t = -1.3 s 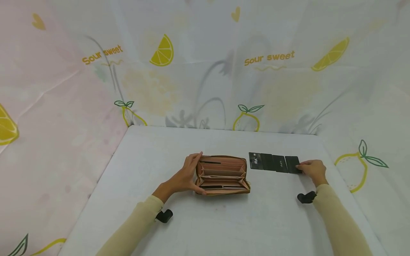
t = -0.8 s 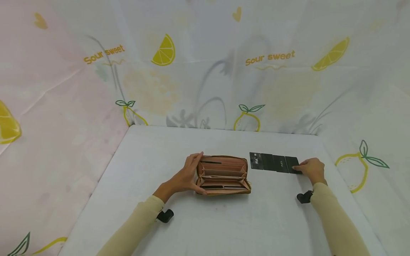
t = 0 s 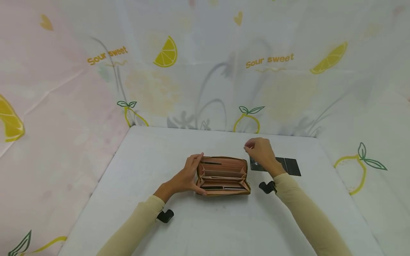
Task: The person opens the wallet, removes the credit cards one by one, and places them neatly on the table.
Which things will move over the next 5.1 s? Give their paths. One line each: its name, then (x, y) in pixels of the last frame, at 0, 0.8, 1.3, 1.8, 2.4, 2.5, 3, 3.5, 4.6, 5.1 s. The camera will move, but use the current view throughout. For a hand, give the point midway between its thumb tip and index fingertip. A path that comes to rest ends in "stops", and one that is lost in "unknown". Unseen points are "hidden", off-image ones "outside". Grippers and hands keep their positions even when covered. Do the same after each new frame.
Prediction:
black VIP card: (211, 164) (207, 163) (207, 163) (207, 162) (208, 161) (211, 159) (223, 151) (260, 149) (309, 169) (305, 170)
right hand: (241, 148) (203, 168) (205, 165) (208, 163) (209, 158) (209, 156) (223, 148) (262, 148) (313, 169) (309, 170)

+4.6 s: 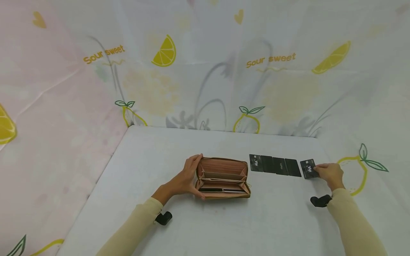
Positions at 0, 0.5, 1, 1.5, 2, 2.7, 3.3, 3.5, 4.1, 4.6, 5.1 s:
right hand: (313, 168) (310, 169) (308, 171) (307, 171) (310, 171) (308, 171) (308, 172) (307, 173) (273, 153) (230, 185) (225, 195)

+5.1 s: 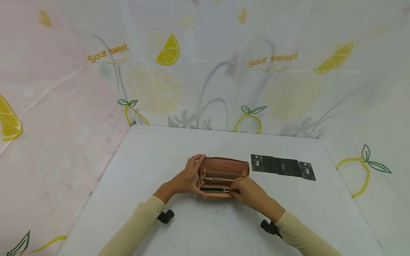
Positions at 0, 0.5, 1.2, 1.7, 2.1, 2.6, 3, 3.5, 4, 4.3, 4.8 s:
silvery white card: hidden hidden hidden hidden (226, 183) (228, 182) (233, 182) (263, 168) (261, 180) (260, 182) (259, 185)
right hand: (226, 194) (230, 188) (233, 193) (237, 189) (233, 181) (231, 182) (233, 180) (265, 169) (264, 180) (262, 184) (260, 186)

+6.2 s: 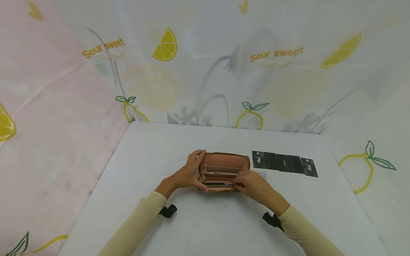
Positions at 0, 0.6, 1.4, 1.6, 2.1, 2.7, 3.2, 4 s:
blue card: (229, 184) (229, 185) (234, 188) (234, 190) (233, 190) (233, 191) (234, 188) (258, 173)
right hand: (230, 187) (233, 185) (232, 191) (233, 192) (237, 192) (238, 191) (235, 187) (258, 171)

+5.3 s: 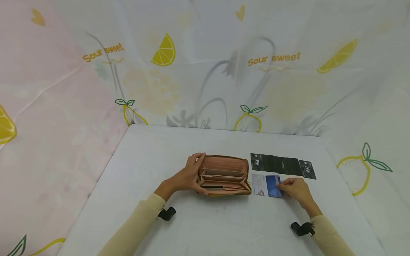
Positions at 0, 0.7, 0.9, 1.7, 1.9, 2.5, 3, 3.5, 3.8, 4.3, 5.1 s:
black VIP card: (213, 186) (213, 186) (213, 186) (208, 188) (208, 188) (207, 186) (208, 183) (228, 176) (255, 174) (291, 185) (289, 191)
right hand: (276, 188) (255, 177) (230, 179) (205, 191) (204, 193) (206, 189) (209, 184) (229, 174) (256, 170) (293, 184) (290, 191)

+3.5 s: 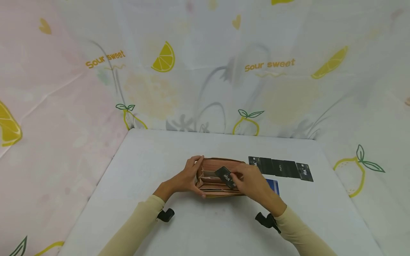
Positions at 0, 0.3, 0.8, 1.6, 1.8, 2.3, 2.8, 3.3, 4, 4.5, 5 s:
black VIP card: (226, 177) (252, 174) (288, 186) (286, 192) stops
right hand: (227, 175) (254, 172) (290, 185) (288, 192) (288, 194) (265, 175) (219, 190) (215, 195) (218, 193) (217, 190) (223, 191)

